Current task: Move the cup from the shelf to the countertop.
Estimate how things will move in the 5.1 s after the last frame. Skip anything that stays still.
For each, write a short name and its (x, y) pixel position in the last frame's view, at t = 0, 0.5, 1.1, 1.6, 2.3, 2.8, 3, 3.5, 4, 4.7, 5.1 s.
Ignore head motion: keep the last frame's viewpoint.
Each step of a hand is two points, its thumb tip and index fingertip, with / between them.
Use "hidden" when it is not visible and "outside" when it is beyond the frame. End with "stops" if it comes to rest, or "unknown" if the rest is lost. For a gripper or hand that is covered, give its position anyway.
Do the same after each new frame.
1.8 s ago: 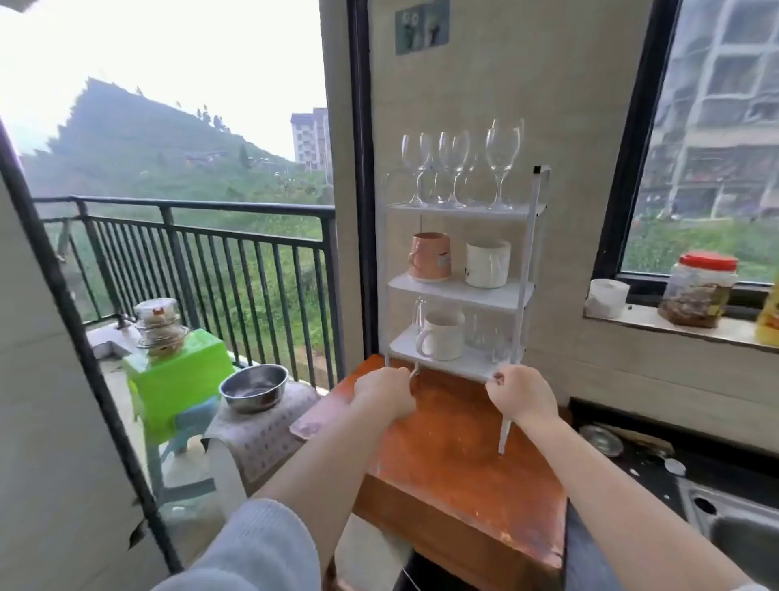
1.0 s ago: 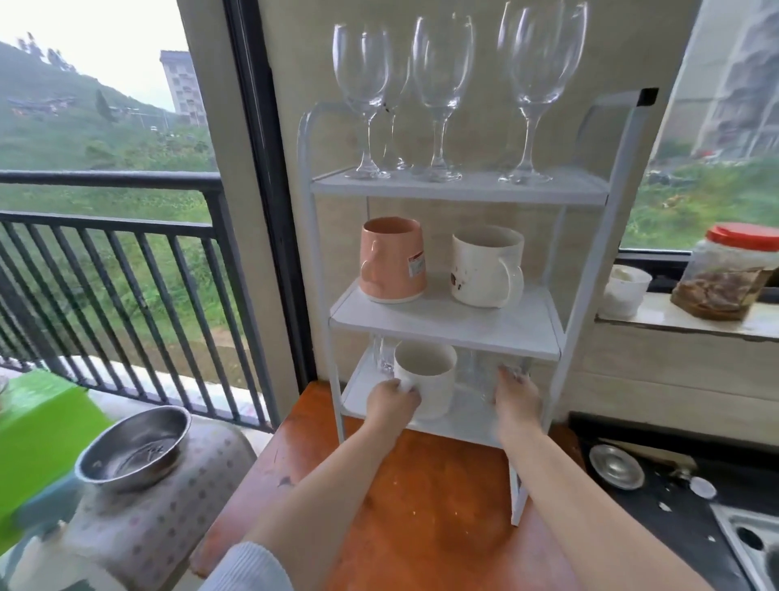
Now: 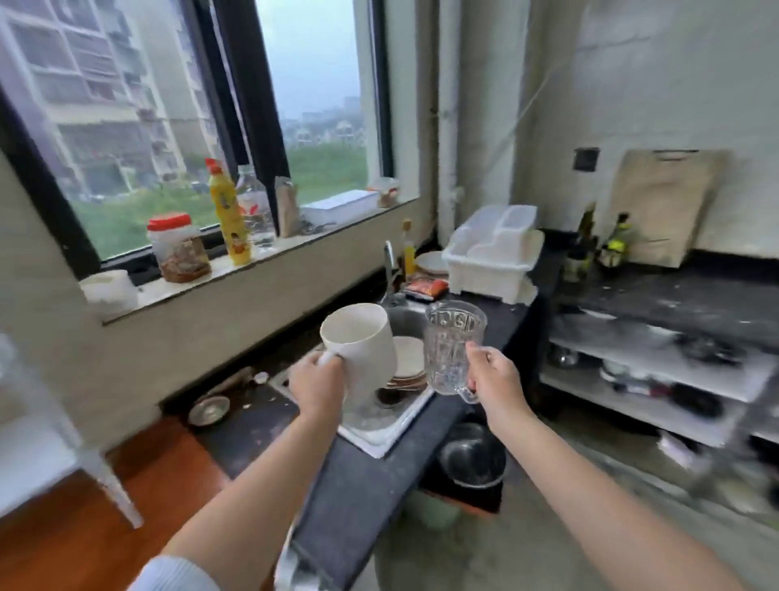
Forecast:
plain white mug: (360, 349) (741, 286) outside outside outside outside outside outside hidden hidden hidden
grid-patterned glass mug: (453, 349) outside outside outside outside outside outside outside hidden hidden hidden
left hand: (334, 364)/(336, 371) (677, 300)/(694, 299) outside outside outside outside outside outside (749, 266)/(727, 266) (577, 357)/(551, 370) (344, 491)/(293, 518)
right hand: (466, 342)/(465, 374) outside outside outside outside outside outside outside (771, 250)/(744, 247) (553, 303)/(521, 300) (350, 370)/(309, 367)

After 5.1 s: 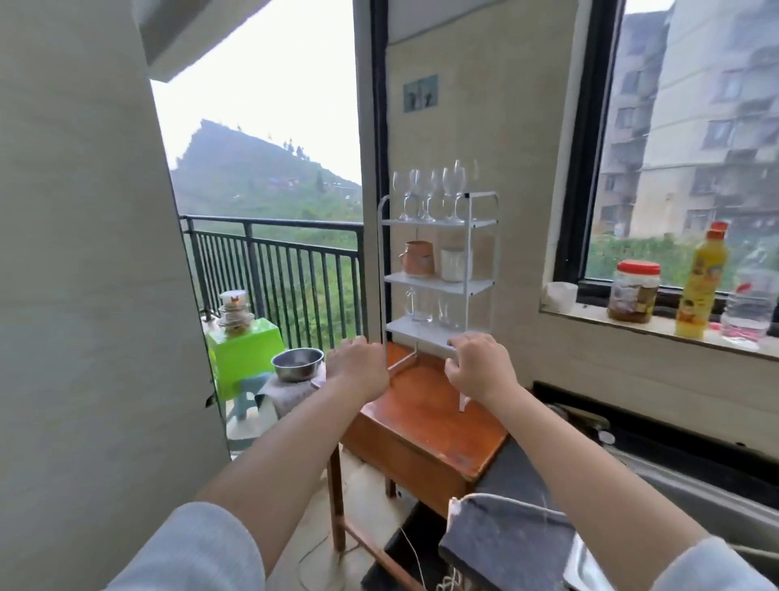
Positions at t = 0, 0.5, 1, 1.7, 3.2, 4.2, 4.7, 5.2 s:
white mug with cartoon print: (455, 264) (455, 264) (451, 261) (439, 271) hidden hidden hidden hidden
left hand: (377, 364)/(371, 357) (371, 283)/(372, 280) (395, 259)/(394, 256) (388, 258)/(385, 257) unknown
right hand: (451, 357)/(451, 343) (412, 280)/(421, 271) (435, 263)/(438, 262) (432, 261)/(426, 266) unknown

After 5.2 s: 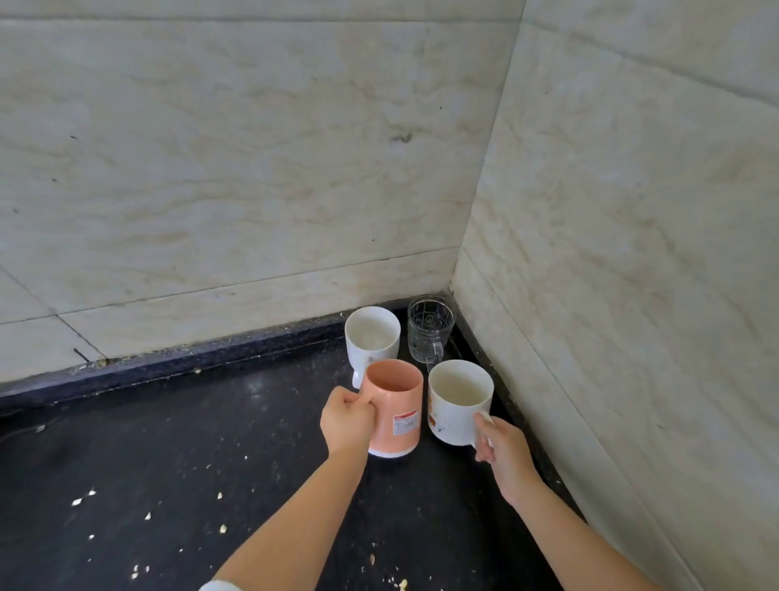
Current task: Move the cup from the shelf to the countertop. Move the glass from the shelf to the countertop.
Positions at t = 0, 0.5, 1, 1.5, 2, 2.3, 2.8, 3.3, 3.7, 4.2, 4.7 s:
left hand: (358, 410)/(362, 408) (376, 431)/(376, 431) (167, 578)/(165, 546) unknown
right hand: (474, 418)/(486, 448) (476, 419)/(471, 432) (255, 507)/(246, 477) unknown

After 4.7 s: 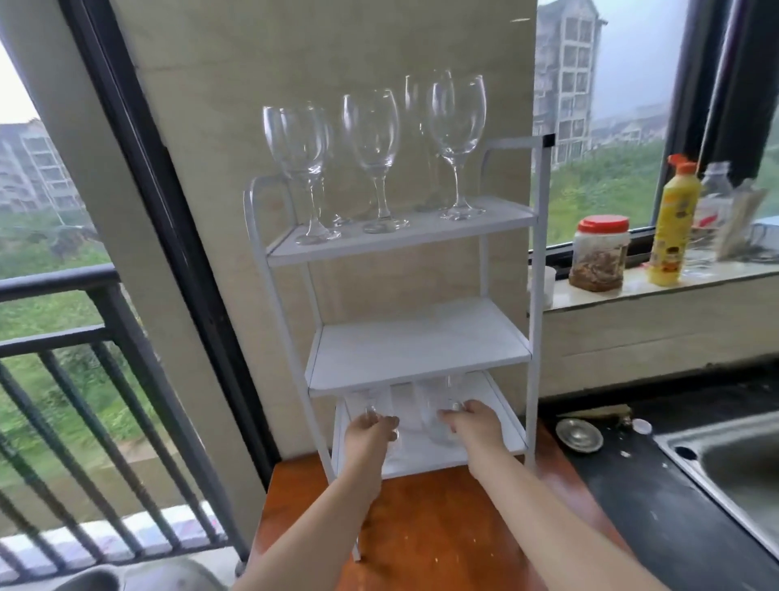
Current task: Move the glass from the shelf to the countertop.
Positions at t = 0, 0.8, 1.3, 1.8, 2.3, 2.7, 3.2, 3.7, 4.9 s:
tall smooth glass mug: (371, 411) outside hidden hidden hidden hidden hidden hidden hidden
ribbed glass mug: (441, 408) outside hidden hidden hidden hidden hidden hidden hidden
left hand: (393, 423)/(390, 427) outside unknown
right hand: (440, 416)/(443, 418) outside unknown

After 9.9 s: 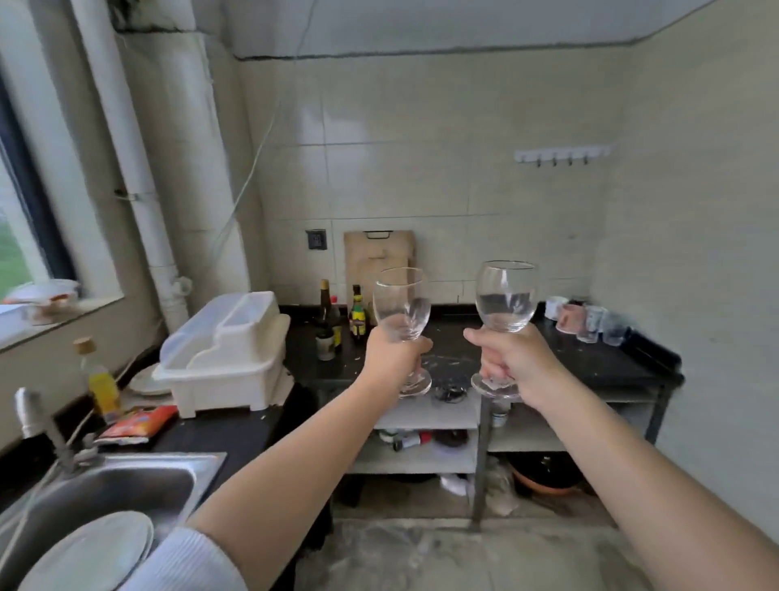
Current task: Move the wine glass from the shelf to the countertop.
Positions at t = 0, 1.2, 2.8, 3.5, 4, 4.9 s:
clear wine glass: (403, 319) (538, 257) (519, 304) (522, 303) (522, 303) hidden
clear wine glass: (505, 314) (595, 266) (541, 307) (544, 304) (544, 304) hidden
left hand: (423, 345)/(412, 344) (545, 268)/(541, 259) (523, 311)/(520, 310) (509, 307)/(503, 308) (462, 296)/(454, 298) (414, 549)/(380, 583)
right hand: (462, 336)/(486, 338) (580, 279)/(585, 274) (536, 315)/(536, 320) (532, 312)/(534, 310) (478, 286)/(472, 288) (364, 387)/(335, 396)

